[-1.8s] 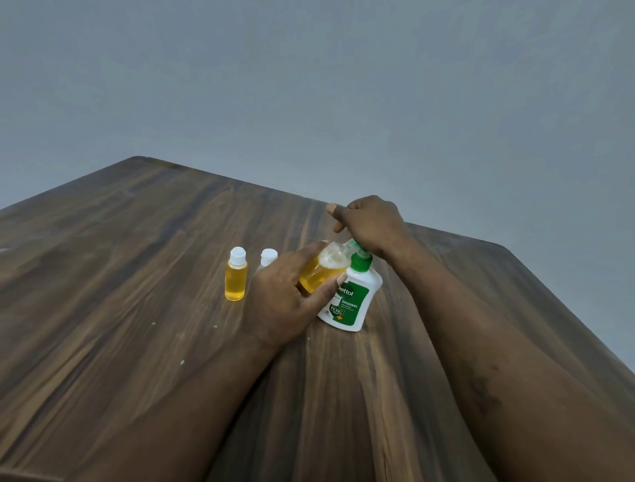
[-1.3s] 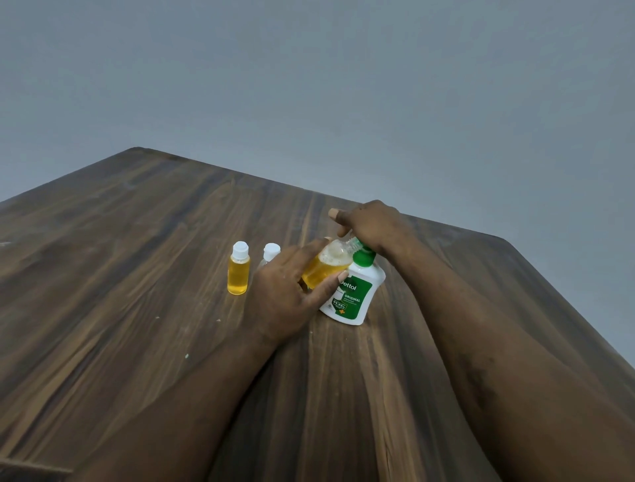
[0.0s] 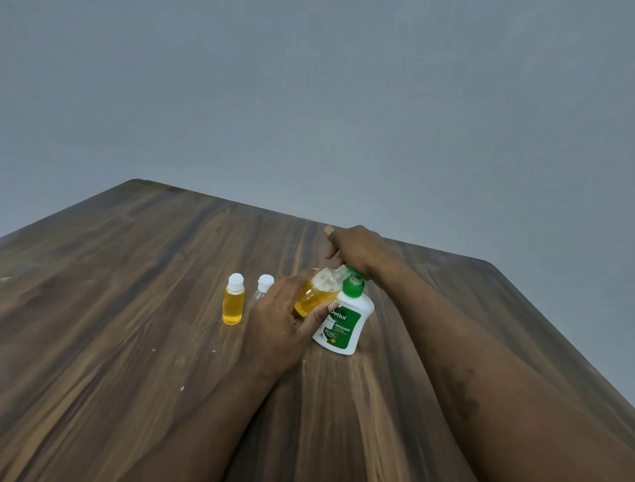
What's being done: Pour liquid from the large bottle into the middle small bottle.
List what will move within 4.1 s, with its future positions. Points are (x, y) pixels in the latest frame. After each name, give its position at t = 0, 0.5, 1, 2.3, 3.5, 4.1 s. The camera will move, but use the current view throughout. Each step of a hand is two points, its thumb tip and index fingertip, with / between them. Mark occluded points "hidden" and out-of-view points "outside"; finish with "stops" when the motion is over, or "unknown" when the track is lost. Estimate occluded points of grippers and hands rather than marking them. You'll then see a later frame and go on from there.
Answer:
right hand: (332, 233)/(330, 255) (329, 208)/(332, 242) (325, 222)/(326, 260) (325, 222)/(326, 265) (325, 215)/(327, 255) (327, 203)/(330, 246)

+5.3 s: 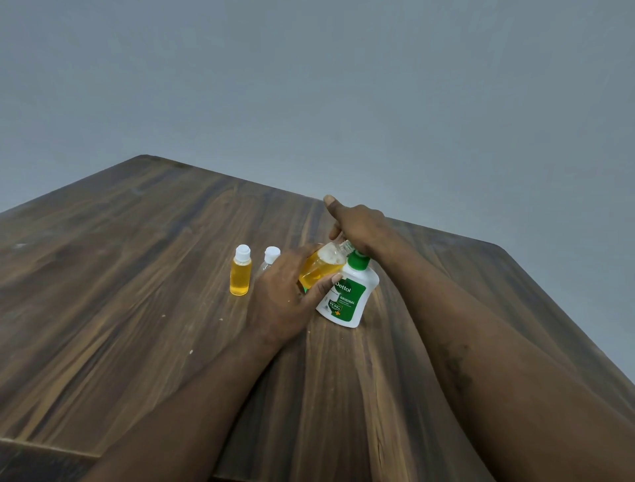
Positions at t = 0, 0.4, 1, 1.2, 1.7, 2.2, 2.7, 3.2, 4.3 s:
right hand: (330, 194)/(330, 229) (332, 176)/(338, 219) (331, 177)/(334, 225) (330, 180)/(334, 224) (331, 182)/(330, 231) (332, 191)/(331, 239) (338, 169)/(338, 219) (331, 189)/(333, 238) (333, 179)/(334, 227)

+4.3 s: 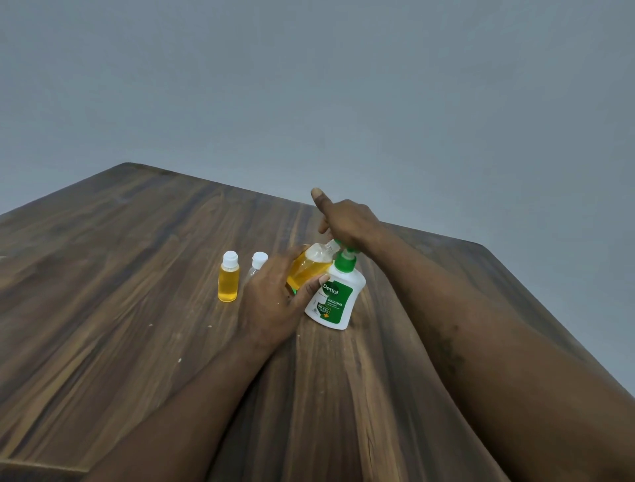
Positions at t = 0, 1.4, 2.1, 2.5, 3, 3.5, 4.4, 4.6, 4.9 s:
right hand: (318, 185)/(321, 232) (321, 173)/(322, 225) (317, 179)/(318, 229) (310, 196)/(315, 231) (324, 173)/(323, 222) (317, 190)/(318, 238) (325, 175)/(321, 232) (327, 174)/(321, 229) (318, 190)/(316, 243)

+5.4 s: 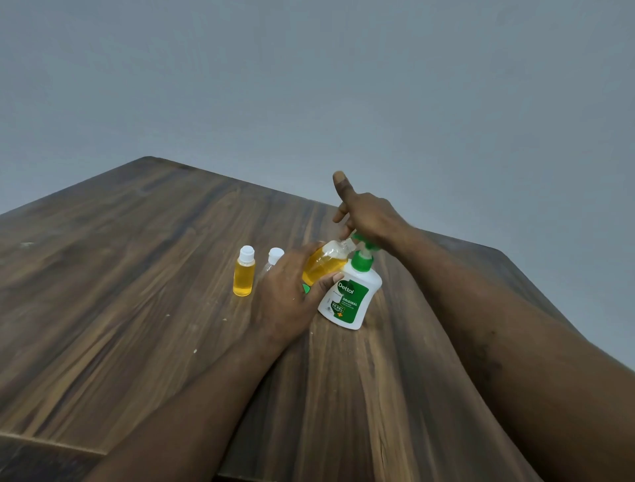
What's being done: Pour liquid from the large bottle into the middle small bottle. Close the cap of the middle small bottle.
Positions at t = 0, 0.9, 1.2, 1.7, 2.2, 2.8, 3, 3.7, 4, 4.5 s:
wide small bottle of yellow liquid: (325, 262) (325, 262) (326, 265) (311, 267) (290, 283) (275, 313) stops
green bottle cap: (307, 288) (307, 288) (307, 288) (307, 288) (307, 288) (307, 288) (307, 288) (288, 312) (310, 303) (297, 302)
left hand: (335, 269)/(317, 243) (335, 268)/(317, 242) (337, 272)/(317, 245) (323, 269)/(304, 256) (297, 288)/(290, 273) (284, 324)/(273, 300) (281, 331)/(275, 307) (278, 331)/(269, 303) (280, 333)/(269, 303) (285, 333)/(274, 303)
right hand: (339, 172)/(333, 225) (335, 183)/(332, 228) (334, 189)/(331, 237) (377, 182)/(370, 213) (314, 301)/(319, 303) (303, 321)/(310, 317) (299, 311)/(306, 287) (287, 322)/(292, 321) (313, 306)/(321, 302) (293, 308)/(300, 280)

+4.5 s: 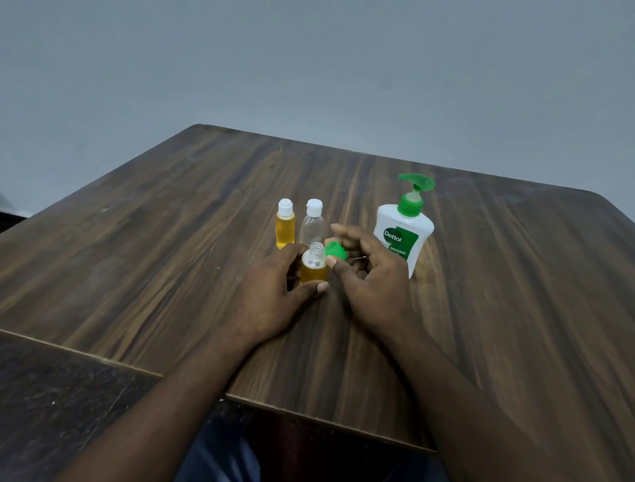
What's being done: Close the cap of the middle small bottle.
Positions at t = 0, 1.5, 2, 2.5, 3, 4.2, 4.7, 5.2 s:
wide small bottle of yellow liquid: (315, 267) (326, 277) (323, 277) (322, 277) (321, 276) (326, 276) (324, 275) (325, 280)
left hand: (325, 283)/(314, 254) (334, 292)/(325, 258) (333, 290)/(325, 258) (331, 290)/(324, 259) (331, 292)/(322, 260) (337, 291)/(324, 260) stops
right hand: (332, 258)/(338, 230) (345, 250)/(345, 246) (333, 254)/(326, 235) (321, 260)/(334, 243) (321, 259)/(330, 243) (327, 255)/(337, 244) (327, 255)/(339, 247) (324, 256)/(333, 251)

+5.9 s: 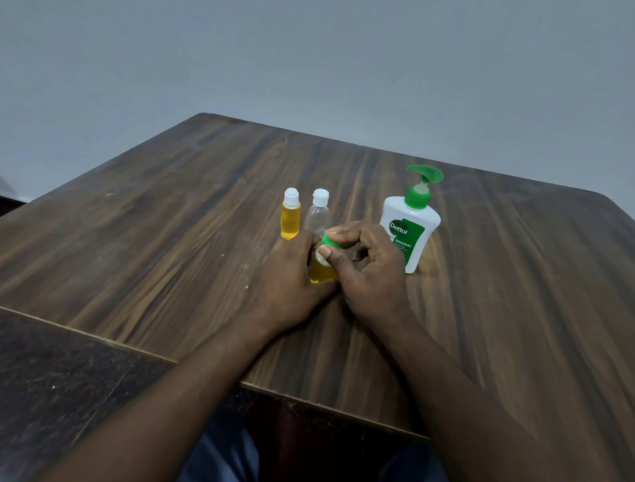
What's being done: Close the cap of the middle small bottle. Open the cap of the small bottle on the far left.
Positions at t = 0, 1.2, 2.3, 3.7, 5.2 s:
wide small bottle of yellow liquid: (322, 266) (324, 265) (266, 215) (280, 219) (279, 218)
green bottle cap: (330, 241) (335, 239) (266, 189) (280, 195) (281, 194)
empty clear bottle with white cap: (317, 214) (317, 214) (324, 219) (329, 222) (327, 223)
left hand: (338, 275)/(325, 251) (330, 278)/(326, 245) (273, 227)/(263, 206) (301, 238)/(290, 211) (303, 240)/(290, 208)
right hand: (325, 246)/(334, 239) (324, 241)/(337, 236) (307, 234)/(321, 214) (314, 237)/(324, 221) (307, 231)/(319, 206)

